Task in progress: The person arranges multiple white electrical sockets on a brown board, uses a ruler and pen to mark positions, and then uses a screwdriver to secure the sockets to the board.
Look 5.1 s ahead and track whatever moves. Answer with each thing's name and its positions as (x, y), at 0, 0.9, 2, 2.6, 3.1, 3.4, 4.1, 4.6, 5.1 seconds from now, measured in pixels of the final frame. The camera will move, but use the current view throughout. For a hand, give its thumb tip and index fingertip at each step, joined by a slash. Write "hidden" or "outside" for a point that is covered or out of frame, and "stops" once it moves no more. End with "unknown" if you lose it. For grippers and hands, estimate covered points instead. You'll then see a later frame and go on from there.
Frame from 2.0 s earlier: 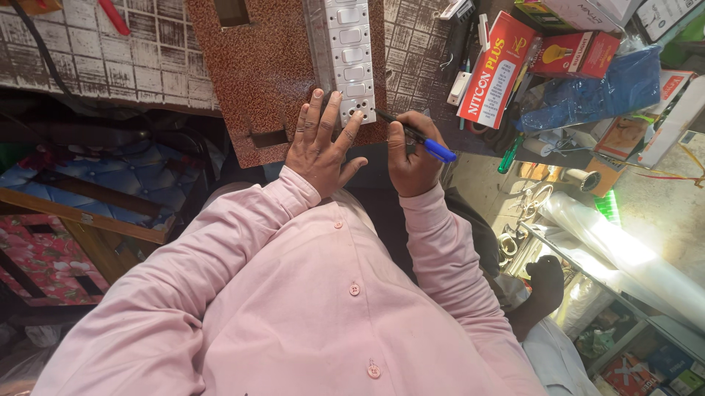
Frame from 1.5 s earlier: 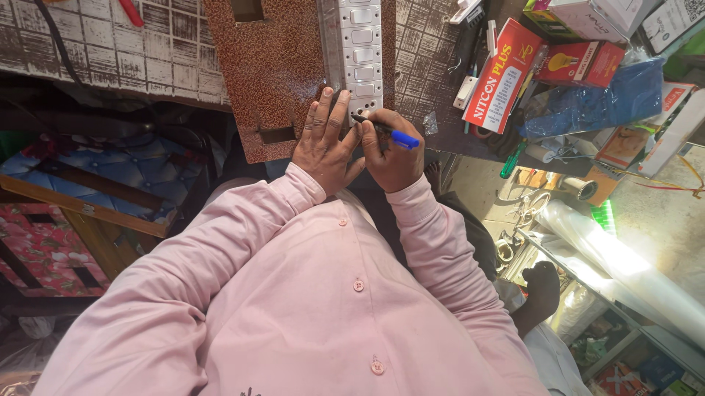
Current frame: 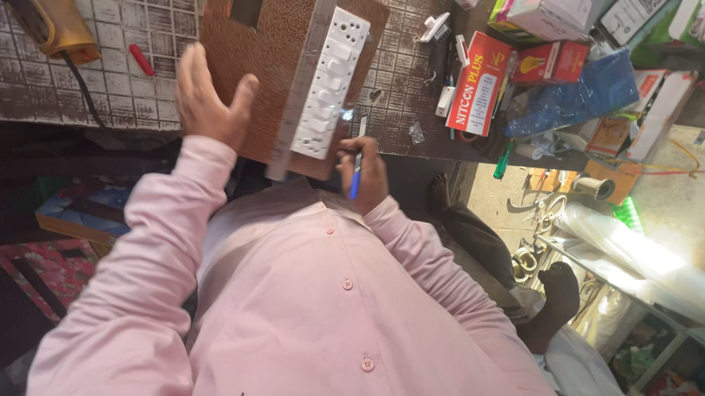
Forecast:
black pen with blue cap: (358, 165) (387, 122) (455, 97) (451, 62) (325, 45) (372, 73) (400, 91) (349, 42) (349, 40)
steel ruler: (301, 88) (283, 98) (299, 110) (308, 108) stops
long white switch and socket strip: (331, 84) (303, 117) (308, 137) (310, 136) stops
white module with red indicator: (460, 48) (460, 48) (460, 48) (444, 45) (313, 30) (314, 34) (311, 38) stops
small white switch: (445, 101) (445, 101) (445, 101) (445, 101) (445, 101) (445, 101) (397, 56) (321, 26) (322, 28)
left hand: (254, 80)/(194, 43) (277, 33)/outside (245, 120)/(227, 89) (265, 128)/(251, 97) (301, 34)/outside (322, 59)/(308, 7) (319, 62)/(303, 19) (320, 64)/(301, 15) (319, 60)/(298, 22)
right hand: (345, 154)/(351, 144) (373, 126)/(384, 110) (439, 88)/(453, 85) (447, 43)/(454, 50) (303, 47)/(320, 34) (370, 47)/(380, 41) (389, 74)/(410, 71) (328, 40)/(346, 29) (328, 39)/(345, 31)

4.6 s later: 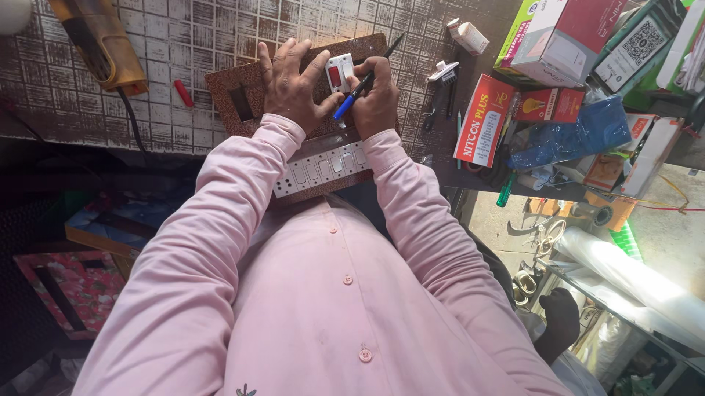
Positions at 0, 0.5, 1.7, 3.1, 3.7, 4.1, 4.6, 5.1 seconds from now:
black pen with blue cap: (367, 79) (367, 78) (418, 166) (411, 186) (422, 186) (420, 201) (414, 195) (508, 173)
white module with red indicator: (334, 76) (332, 77) (378, 144) (373, 153) (385, 156) (379, 171) (374, 157) (323, 152)
left hand: (339, 97)/(325, 55) (337, 93)/(321, 60) (361, 154)/(372, 121) (354, 149)/(372, 137) (360, 152)/(374, 138) (361, 150)/(372, 144) (372, 170)/(386, 136) (315, 135)/(342, 134)
right hand: (348, 76)/(365, 68) (347, 76)/(364, 69) (384, 160)/(415, 152) (379, 172)/(398, 185) (391, 174)/(414, 180) (384, 187)/(406, 203) (395, 177)/(406, 160) (504, 177)/(514, 175)

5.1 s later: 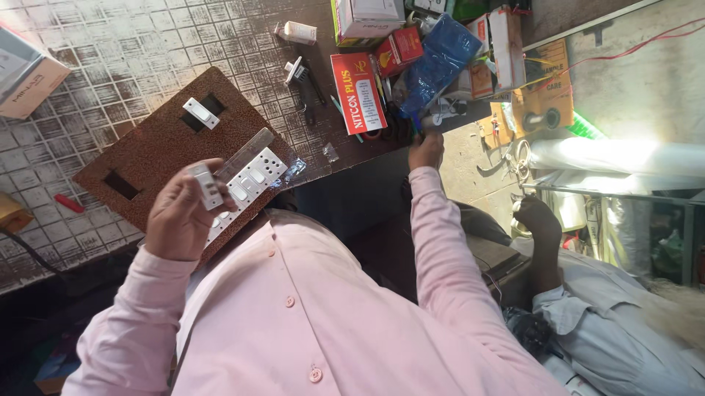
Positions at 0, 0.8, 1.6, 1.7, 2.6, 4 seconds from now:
black pen with blue cap: (418, 124) (407, 118) (406, 111) (382, 143) (282, 221) (255, 100)
white module with red indicator: (208, 188) (232, 174) (227, 185) (229, 177) (224, 171) (195, 121)
yellow tester screwdriver: hidden hidden (376, 109) (349, 160) (241, 177) hidden
left hand: (189, 177)/(220, 165) (214, 160)/(247, 154) (203, 176)/(247, 161) (205, 171)/(248, 157) (221, 176)/(235, 158) (202, 107)/(178, 108)
right hand: (416, 130)/(424, 124) (403, 119)/(409, 115) (379, 113)/(372, 102) (367, 130)/(344, 134) (271, 201)/(254, 180) (253, 113)/(256, 109)

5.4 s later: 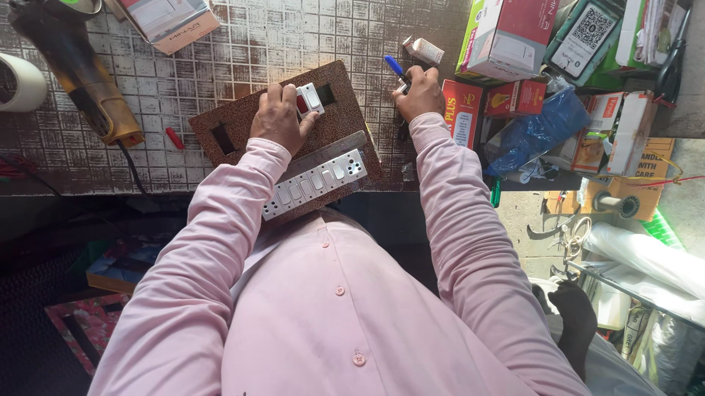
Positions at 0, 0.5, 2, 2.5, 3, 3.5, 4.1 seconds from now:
brown textured board: (286, 137) (286, 137) (286, 137) (286, 137) (286, 137) (295, 139) (279, 119)
black pen with blue cap: (401, 75) (384, 47) (327, 76) (315, 71) (334, 61) (378, 129) (316, 193)
steel ruler: (312, 160) (312, 160) (312, 160) (312, 160) (312, 160) (298, 160) (275, 150)
long white switch and socket strip: (312, 185) (312, 185) (312, 185) (312, 185) (312, 185) (302, 185) (254, 151)
white module with red indicator: (301, 103) (301, 102) (304, 102) (305, 100) (308, 101) (326, 104) (324, 139)
small white switch: (313, 99) (313, 99) (315, 98) (316, 97) (318, 99) (339, 106) (330, 153)
white module with knob: (401, 88) (362, 64) (329, 96) (330, 96) (332, 94) (351, 104) (331, 162)
left hand: (315, 116)/(291, 91) (317, 120)/(289, 83) (323, 117)/(309, 83) (333, 113)/(311, 80) (336, 118)/(313, 79) (274, 104)/(237, 72) (315, 80)/(330, 44)
right hand: (392, 95)/(409, 75) (354, 78)/(366, 46) (335, 95)/(320, 72) (321, 80)/(326, 79) (332, 72)/(337, 66) (373, 142)/(379, 144) (313, 203)/(321, 202)

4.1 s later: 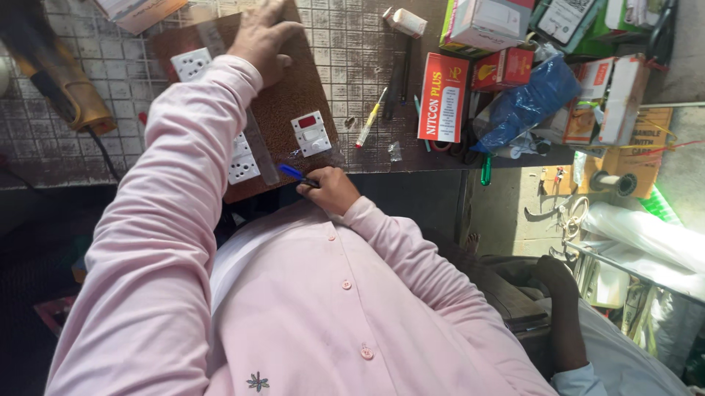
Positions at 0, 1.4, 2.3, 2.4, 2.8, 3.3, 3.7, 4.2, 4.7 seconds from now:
black pen with blue cap: (303, 178) (336, 137) (337, 136) (336, 136) (337, 137) (337, 136) (384, 125) (354, 115) (342, 115)
steel ruler: (253, 132) (237, 92) stops
long white switch and socket strip: (226, 130) (217, 109) stops
left hand: (294, 59)/(307, 19) (298, 142)/(314, 127) (303, 155)/(314, 129) (304, 158)/(314, 129) (299, 148)/(315, 129) (305, 154)/(314, 128) (308, 151)/(315, 127) (312, 151)/(321, 126) (314, 150)/(323, 125)
right hand: (299, 188)/(308, 187) (322, 154)/(330, 136) (323, 154)/(330, 137) (323, 155)/(331, 138) (323, 155)/(331, 137) (324, 154)/(333, 138) (369, 113)/(364, 118) (340, 111)/(345, 111) (329, 115)/(336, 112)

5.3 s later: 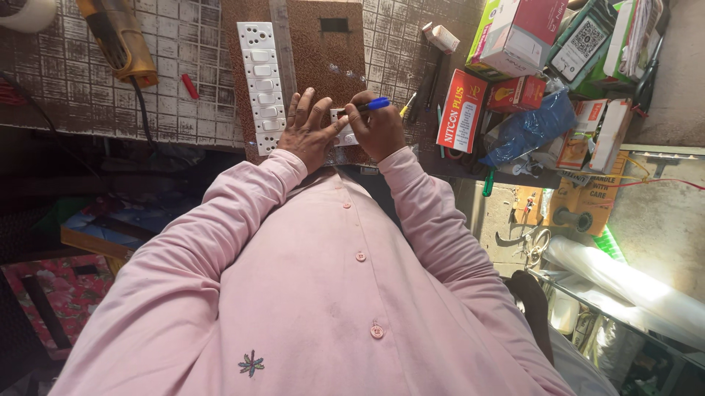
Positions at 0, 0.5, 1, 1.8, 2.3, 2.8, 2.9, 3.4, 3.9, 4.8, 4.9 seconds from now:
black pen with blue cap: (361, 107) (350, 114) (382, 107) (383, 121) (383, 122) (362, 128) (361, 129) (358, 127) (388, 135) (381, 136) (392, 131)
right hand: (349, 107)/(354, 104) (336, 112)/(344, 110) (365, 102)/(368, 103) (366, 118)/(371, 119) (366, 119)/(370, 118) (346, 124)/(350, 122) (346, 125)/(349, 123) (343, 125)/(349, 123) (374, 130)/(378, 131) (366, 133)/(372, 133) (373, 128)/(377, 129)

